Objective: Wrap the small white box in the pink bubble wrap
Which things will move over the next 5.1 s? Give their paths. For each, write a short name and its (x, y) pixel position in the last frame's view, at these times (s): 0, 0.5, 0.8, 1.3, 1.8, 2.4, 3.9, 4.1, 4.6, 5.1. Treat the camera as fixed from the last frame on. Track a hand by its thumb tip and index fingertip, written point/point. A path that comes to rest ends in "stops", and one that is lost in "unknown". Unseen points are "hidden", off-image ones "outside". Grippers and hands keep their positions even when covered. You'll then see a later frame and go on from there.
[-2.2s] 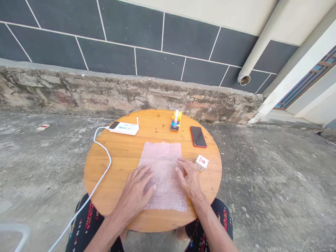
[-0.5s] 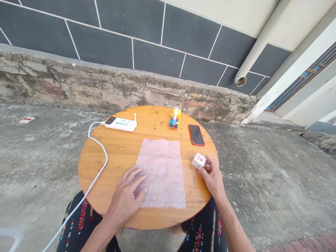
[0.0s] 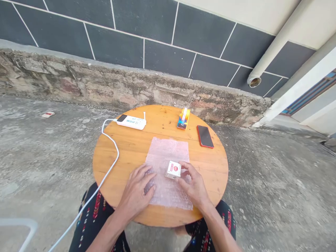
pink bubble wrap sheet: (168, 172) (168, 172) (168, 172) (168, 172) (168, 172) (168, 169) (169, 170) (169, 171) (169, 171) (170, 161)
right hand: (179, 178)/(179, 164) (174, 178)/(172, 164) (174, 177)/(172, 163) (174, 176)/(172, 162) (174, 177)/(173, 161) (181, 201)/(173, 203) (174, 176)/(169, 160) (175, 172)/(171, 159) (175, 174)/(171, 160) (190, 197)/(188, 172)

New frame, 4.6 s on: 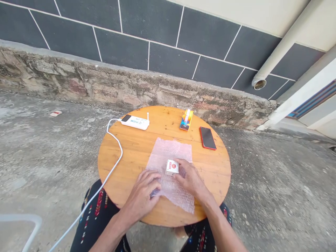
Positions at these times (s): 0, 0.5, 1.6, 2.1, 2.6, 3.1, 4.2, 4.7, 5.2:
small white box with red logo: (172, 167) (173, 169) (174, 176) (174, 177) (174, 176) (172, 177) stops
pink bubble wrap sheet: (171, 172) (173, 162) (175, 167) stops
left hand: (154, 191)/(160, 191) (162, 178)/(164, 182) (171, 175)/(170, 176) (170, 174)/(170, 174) (171, 173)/(171, 172) (169, 171)/(170, 172) (158, 170)/(153, 178) (157, 174)/(156, 173) (161, 172)/(158, 174)
right hand: (177, 175)/(173, 160) (191, 197)/(191, 173) (193, 182)/(192, 185) (196, 184)/(197, 178) (201, 195)/(199, 188) (177, 181)/(170, 177) (177, 181)/(170, 179) (177, 181)/(170, 179) (174, 181)/(170, 180)

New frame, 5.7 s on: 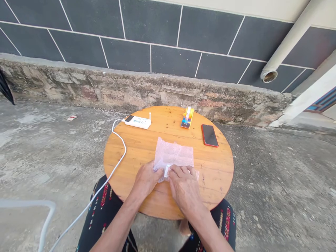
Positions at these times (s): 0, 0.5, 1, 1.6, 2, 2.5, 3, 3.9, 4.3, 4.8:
pink bubble wrap sheet: (173, 160) (172, 160) (175, 160) (176, 160) (177, 159) (177, 159) (179, 163) stops
left hand: (161, 169)/(161, 172) (159, 169)/(161, 173) (163, 168)/(162, 173) (165, 169)/(166, 171) (164, 177)/(172, 172) (163, 176)/(174, 177) (165, 177)/(173, 179) (164, 177)/(171, 181) (164, 177)/(170, 181) (165, 176)/(174, 180)
right hand: (171, 177)/(168, 176) (171, 176)/(168, 177) (170, 175)/(168, 176) (172, 175)/(167, 176) (172, 177)/(169, 176) (175, 179)/(172, 173) (183, 179)/(181, 175) (185, 176)/(184, 181) (184, 175)/(189, 182) (183, 174)/(188, 179)

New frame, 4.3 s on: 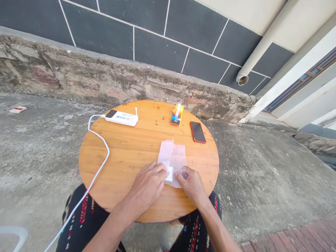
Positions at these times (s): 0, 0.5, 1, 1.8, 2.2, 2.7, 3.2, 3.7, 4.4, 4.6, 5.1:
pink bubble wrap sheet: (173, 164) (172, 163) (173, 162) (170, 160) (168, 161) (167, 160) (168, 160) (170, 162) (167, 167) stops
left hand: (159, 179)/(166, 182) (160, 178)/(169, 181) (159, 179)/(169, 182) (159, 178)/(169, 181) (159, 178)/(168, 181) (159, 180)/(168, 181) (164, 174)/(163, 181) (163, 179)/(163, 185) (164, 181)/(169, 176) (163, 182)/(169, 179) (163, 182)/(171, 172)
right hand: (178, 174)/(183, 180) (177, 172)/(182, 177) (175, 170)/(176, 172) (172, 175)/(170, 173) (173, 180)/(171, 171) (169, 178)/(166, 163) (172, 186)/(171, 163) (172, 190)/(169, 182) (178, 171)/(172, 171) (175, 171)/(171, 173) (170, 167)/(170, 174)

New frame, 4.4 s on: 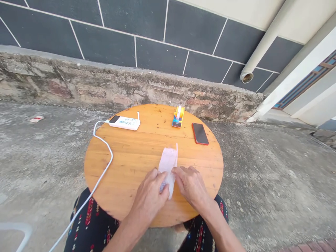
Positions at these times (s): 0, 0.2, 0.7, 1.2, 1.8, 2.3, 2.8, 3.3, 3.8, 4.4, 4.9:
pink bubble wrap sheet: (168, 170) (168, 169) (167, 169) (167, 170) (168, 170) (168, 169) (167, 171) (168, 173) (166, 179) stops
left hand: (164, 184)/(170, 179) (163, 185)/(169, 182) (163, 186)/(171, 175) (163, 185)/(172, 180) (162, 186)/(172, 179) (164, 185)/(172, 181) (164, 188)/(171, 184) (163, 190)/(173, 185) (164, 178)/(159, 186) (165, 171)/(160, 182) (160, 168)/(157, 176)
right hand: (178, 174)/(173, 174) (176, 174)/(172, 177) (171, 170)/(171, 178) (178, 178)/(172, 172) (170, 196)/(170, 173) (173, 193)/(169, 172) (172, 197)/(168, 177) (172, 197)/(167, 178) (166, 188)/(167, 179) (165, 194)/(164, 178) (165, 194)/(165, 183)

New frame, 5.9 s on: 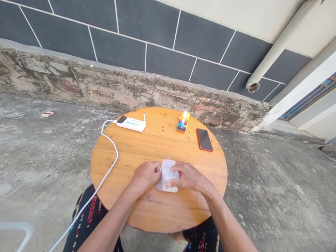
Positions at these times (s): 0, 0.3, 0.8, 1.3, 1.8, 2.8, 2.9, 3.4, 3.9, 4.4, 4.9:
left hand: (158, 172)/(158, 176) (164, 169)/(165, 162) (164, 173)/(165, 166) (162, 176)/(165, 169) (162, 178)/(165, 169) (165, 179)/(164, 174) (165, 178)/(164, 173) (163, 177)/(166, 169) stops
right hand: (167, 183)/(172, 180) (168, 173)/(170, 165) (169, 171)/(171, 171) (172, 160)/(167, 161) (174, 155)/(170, 156) (174, 156)/(171, 156) (172, 157)/(169, 158) (168, 157)/(166, 153) (168, 157)/(165, 155) (168, 155)/(166, 155) (170, 159)/(167, 158)

